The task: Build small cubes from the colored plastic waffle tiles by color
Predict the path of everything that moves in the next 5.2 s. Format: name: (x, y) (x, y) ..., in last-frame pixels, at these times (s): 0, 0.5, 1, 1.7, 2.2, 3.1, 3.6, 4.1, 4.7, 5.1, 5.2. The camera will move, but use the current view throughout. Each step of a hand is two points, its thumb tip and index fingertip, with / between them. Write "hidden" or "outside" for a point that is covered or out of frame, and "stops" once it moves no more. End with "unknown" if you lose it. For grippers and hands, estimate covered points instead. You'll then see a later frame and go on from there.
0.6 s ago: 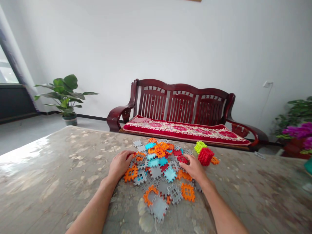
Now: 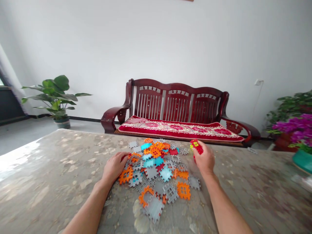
solid red tile: (173, 151) (173, 151) (173, 151) (173, 151) (173, 151) (173, 155) hidden hidden hidden hidden (189, 157)
right hand: (195, 148)/(198, 142) (203, 149)/(207, 143) (198, 149)/(195, 144) (180, 159)/(176, 159) (176, 161)/(173, 161) (177, 158)/(178, 163) (172, 162)/(169, 157) (178, 159)/(177, 158) (181, 160)/(180, 161) (180, 159)/(178, 158) (179, 160)/(176, 158)

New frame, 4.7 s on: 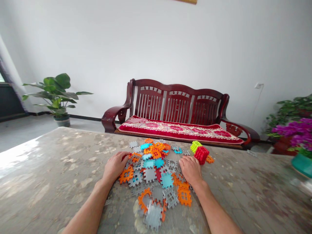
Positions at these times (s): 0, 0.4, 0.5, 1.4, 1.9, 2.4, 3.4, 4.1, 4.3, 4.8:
orange window tile: (184, 196) (184, 196) (184, 196) (184, 196) (184, 196) (184, 196) (179, 215) (176, 207) (172, 223) (172, 223)
solid orange tile: (182, 192) (182, 192) (182, 192) (182, 192) (182, 192) (182, 192) (181, 198) (180, 191) (178, 194) (181, 202)
right hand: (181, 160)/(180, 162) (181, 159)/(178, 159) (179, 161)/(176, 159) (172, 161)/(167, 159) (167, 168)/(161, 167) (179, 161)/(176, 160) (184, 222)/(177, 175) (177, 188)/(176, 178) (180, 183)/(177, 178) (183, 178)/(182, 178)

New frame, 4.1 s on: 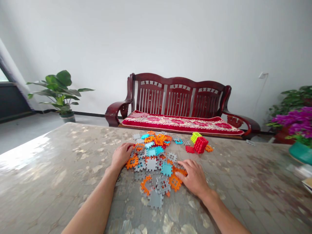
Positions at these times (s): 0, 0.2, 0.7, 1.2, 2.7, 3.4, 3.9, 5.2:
orange window tile: (175, 182) (173, 195) stops
solid orange tile: (180, 173) (179, 176) (180, 181) stops
orange arch tile: (145, 185) (145, 185) (145, 185) (145, 185) (146, 183) (158, 139) hidden hidden
right hand: (178, 173)/(177, 164) (181, 169)/(178, 165) (184, 164)/(183, 165) (183, 153)/(186, 162) (151, 196)/(148, 178) (159, 142)/(160, 136) (154, 173)/(153, 157) (166, 149)/(169, 138)

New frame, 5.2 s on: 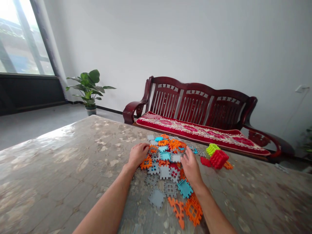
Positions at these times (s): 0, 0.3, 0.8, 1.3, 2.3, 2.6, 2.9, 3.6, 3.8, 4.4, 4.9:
gray window tile: (171, 189) (171, 189) (171, 189) (171, 189) (166, 187) (158, 188) (157, 189) (162, 155) hidden hidden hidden
solid gray tile: (165, 172) (165, 172) (165, 170) (172, 161) hidden hidden hidden hidden hidden hidden hidden
right hand: (182, 156)/(185, 145) (175, 164)/(173, 165) (169, 172)/(171, 167) (175, 163)/(176, 158) (167, 195)/(161, 181) (158, 200)/(156, 182) (160, 201)/(157, 184) (163, 164)/(160, 159) (156, 181)/(151, 173) (151, 177)/(147, 169) (153, 171)/(148, 166)

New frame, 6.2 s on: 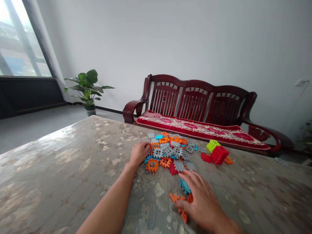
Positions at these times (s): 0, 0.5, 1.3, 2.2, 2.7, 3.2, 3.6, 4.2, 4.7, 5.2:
light blue tile: (185, 186) (193, 179) (192, 169) stops
orange triangle tile: (179, 203) (192, 192) (163, 173) stops
right hand: (179, 201)/(180, 175) (194, 195)/(189, 182) (196, 157)/(193, 156) (162, 136)/(162, 137) (181, 139)/(180, 141) unknown

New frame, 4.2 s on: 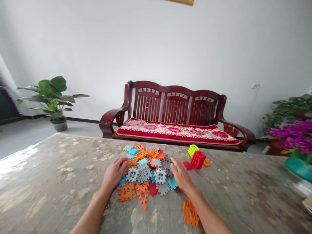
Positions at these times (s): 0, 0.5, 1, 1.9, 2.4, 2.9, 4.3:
right hand: (172, 164)/(170, 158) (184, 170)/(183, 164) (192, 164)/(186, 163) (193, 166)/(186, 167) (190, 167)/(186, 167) (171, 169)/(170, 160) (154, 166)/(155, 160)

